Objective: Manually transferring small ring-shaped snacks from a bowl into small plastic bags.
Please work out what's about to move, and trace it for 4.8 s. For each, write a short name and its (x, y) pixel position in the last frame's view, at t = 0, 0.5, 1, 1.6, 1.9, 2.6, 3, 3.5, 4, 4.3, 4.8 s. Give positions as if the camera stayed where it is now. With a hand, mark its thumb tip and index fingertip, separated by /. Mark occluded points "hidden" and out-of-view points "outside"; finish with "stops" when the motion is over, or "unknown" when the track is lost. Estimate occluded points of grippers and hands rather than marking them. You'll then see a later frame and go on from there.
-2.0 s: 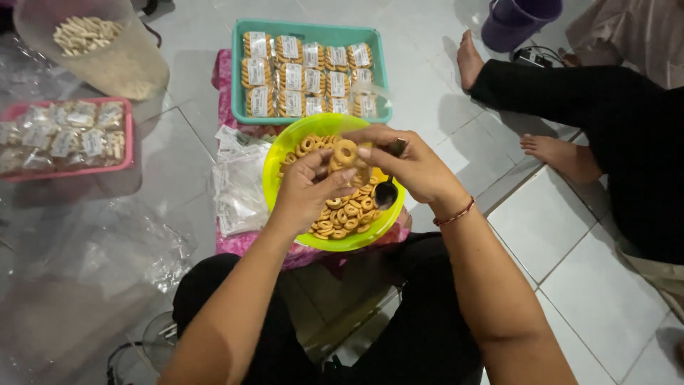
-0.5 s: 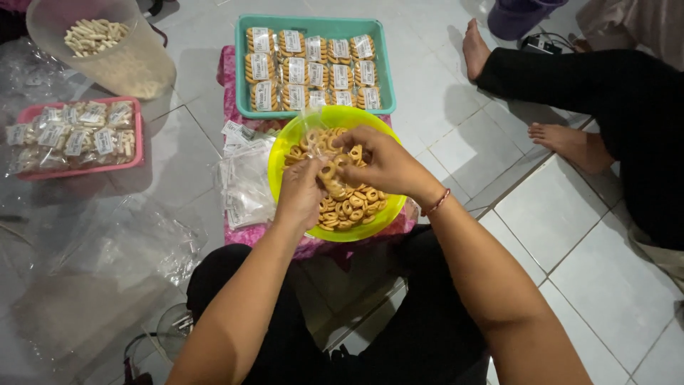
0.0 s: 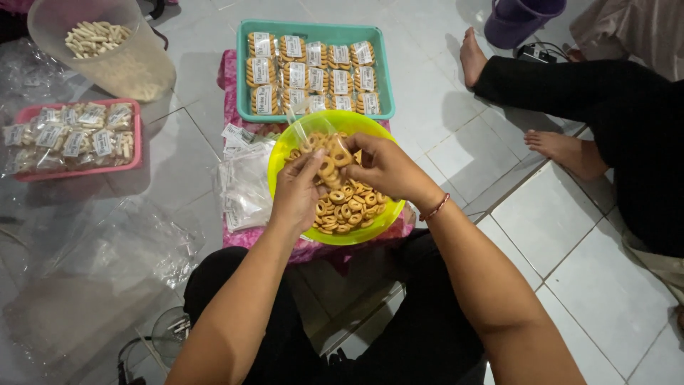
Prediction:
clear plastic bag of ring snacks: (327, 166) (327, 167) (335, 173) (339, 155) (339, 159) (340, 159) (341, 166) (342, 158) (275, 123) (220, 130) (216, 131)
metal spoon: hidden (388, 192) (383, 194) (373, 182) (380, 186) (406, 139) (407, 137) (408, 136) (351, 173) (344, 146) (322, 135)
left hand: (319, 153)/(326, 153) (320, 154)/(322, 160) (331, 159)/(333, 164) (332, 154)/(330, 149) (332, 155)/(333, 153) (347, 165)/(343, 151) (348, 178)/(348, 161) (346, 168)/(337, 152) (266, 132)/(256, 125) (210, 138)/(201, 137) (206, 140)/(198, 136)
right hand: (346, 172)/(339, 156) (351, 161)/(340, 158) (340, 158)/(342, 162) (340, 135)/(345, 150) (340, 145)/(346, 148) (380, 116)/(382, 100) (359, 150)/(354, 127) (365, 129)/(366, 123) (358, 128)/(353, 143) (356, 125)/(354, 126) (334, 122)/(327, 123)

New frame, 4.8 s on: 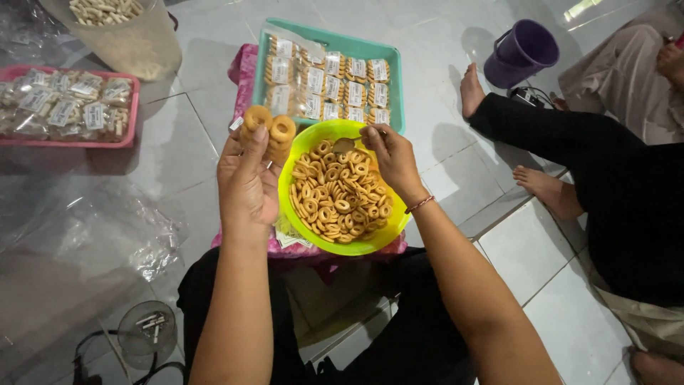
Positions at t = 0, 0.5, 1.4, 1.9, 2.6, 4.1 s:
clear plastic bag of ring snacks: (271, 122) (268, 119) (278, 125) (309, 133) (343, 153) (335, 154)
metal spoon: (357, 140) (356, 148) (370, 149) (430, 113) (453, 113) (414, 128)
ring-shaped snack: hidden hidden (334, 157) (377, 124) (394, 122) hidden
left hand: (262, 129)/(251, 124) (256, 127)/(246, 122) (267, 130)/(257, 124) (306, 136)/(293, 130) (341, 156)/(327, 148) (329, 153)/(321, 143)
right hand: (373, 129)/(363, 129) (365, 148)/(356, 145) (395, 133)/(385, 139) (478, 84)/(464, 82) (510, 87)/(491, 91) (464, 123)/(456, 122)

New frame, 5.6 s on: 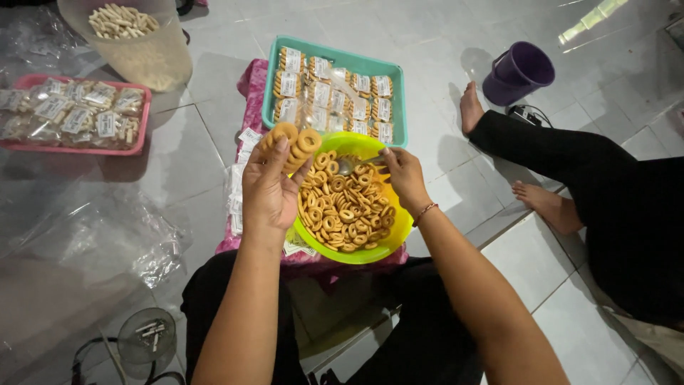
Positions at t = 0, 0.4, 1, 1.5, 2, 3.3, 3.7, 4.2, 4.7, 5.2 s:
clear plastic bag of ring snacks: (298, 139) (292, 140) (308, 155) (310, 159) (305, 159) (321, 164) (326, 166) (330, 170) stops
metal spoon: (364, 161) (370, 159) (404, 141) (415, 166) (423, 169) (455, 146) (461, 127) (452, 127) (434, 137) (417, 124)
ring-shaped snack: (332, 167) (338, 161) (373, 148) (392, 184) (405, 198) (416, 152) (425, 109) (420, 114) (398, 136) hidden
left hand: (282, 142)/(277, 135) (280, 143)/(272, 139) (292, 150)/(287, 151) (295, 149)/(290, 151) (291, 150)/(286, 156) (305, 155)/(302, 162) (310, 159)/(306, 164) (316, 159)/(311, 164) (315, 160)/(312, 165) (320, 158)/(321, 163)
right hand: (386, 148)/(381, 152) (400, 144)/(389, 150) (449, 114)/(434, 124) (458, 126)/(442, 137) (459, 123)/(439, 137) (516, 111)/(490, 125) (530, 108)/(498, 119) (519, 109)/(489, 118) (493, 109)/(468, 122) (486, 139)/(471, 133)

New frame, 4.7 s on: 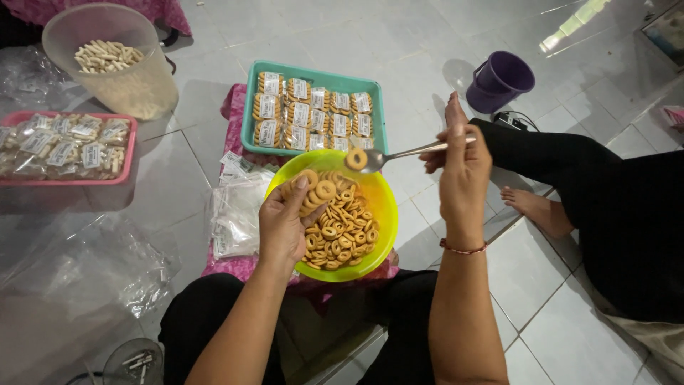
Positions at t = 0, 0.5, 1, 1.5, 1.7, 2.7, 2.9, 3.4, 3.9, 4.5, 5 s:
clear plastic bag of ring snacks: (316, 188) (319, 188) (326, 183) (340, 186) (341, 188) (347, 203) (343, 207) (340, 215) (336, 210) (336, 215) (338, 197)
metal spoon: (410, 153) (384, 142) (384, 243) (373, 218) (373, 221) (378, 223) (378, 230) (379, 236) (380, 232) (378, 234) (370, 225)
left hand: (301, 181)/(299, 186) (305, 179)/(307, 183) (305, 183)/(311, 173) (338, 201)/(329, 187) (341, 203)/(333, 185) (345, 203)/(345, 196) (340, 200)/(344, 205) (342, 201)/(344, 204) (336, 195)/(338, 202) (333, 191)/(333, 213) (346, 201)/(342, 187)
right hand: (462, 123)/(441, 136) (455, 153)/(441, 148) (346, 189)/(346, 162) (346, 184)/(344, 178) (344, 190)/(347, 182) (341, 194)/(348, 194) (343, 188)/(348, 197) (337, 207)/(344, 201) (341, 197)/(345, 201) (340, 197)/(340, 202) (346, 177)/(348, 189)

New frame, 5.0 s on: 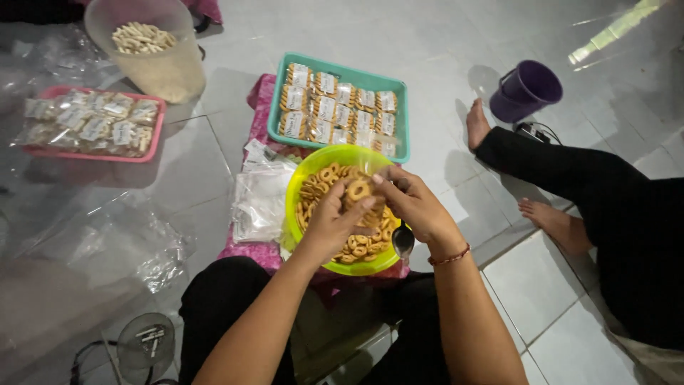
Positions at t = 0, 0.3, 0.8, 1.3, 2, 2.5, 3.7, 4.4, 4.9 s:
clear plastic bag of ring snacks: (362, 195) (361, 195) (368, 188) (331, 165) (254, 142) (232, 138) (193, 134) (338, 160) (388, 188)
metal spoon: (403, 224) (404, 221) (410, 212) (369, 210) (328, 232) (337, 263) (346, 262) stops
small printed paper label: hidden hidden hidden hidden hidden hidden hidden (421, 138) (456, 145)
left hand: (370, 199)/(366, 185) (371, 200)/(364, 185) (369, 198)/(363, 188) (327, 168)/(321, 161) (246, 149)/(246, 146) (224, 143)/(225, 140) (180, 139)/(183, 136) (336, 165)/(325, 159) (387, 202)/(376, 190)
right hand: (372, 175)/(373, 187) (381, 175)/(378, 187) (381, 176)/(382, 174) (374, 191)/(366, 191) (326, 259)/(319, 244) (336, 231)/(333, 231) (265, 145)/(264, 144) (444, 148)/(446, 140) (479, 154)/(478, 141)

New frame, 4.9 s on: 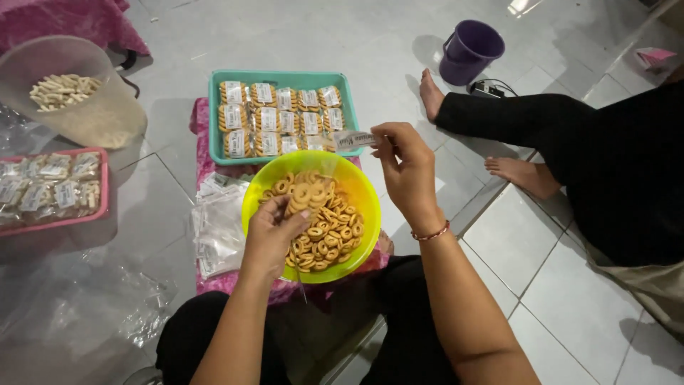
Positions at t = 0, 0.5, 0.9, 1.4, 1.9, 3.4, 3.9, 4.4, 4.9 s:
clear plastic bag of ring snacks: (309, 196) (312, 203) (307, 205) (313, 206) (312, 208) (311, 212) (312, 213) (308, 202) (300, 199)
small printed paper label: (355, 139) (337, 178) (329, 190) (319, 209) (312, 213) (310, 220) (311, 221) (311, 208) (306, 204)
right hand: (382, 142)/(374, 129) (359, 167)/(348, 165) (353, 177)/(336, 177) (343, 200)/(333, 198) (333, 207)/(325, 201) (328, 217)/(320, 211) (329, 215)/(320, 210) (332, 165)/(350, 137) (307, 189)/(302, 179)

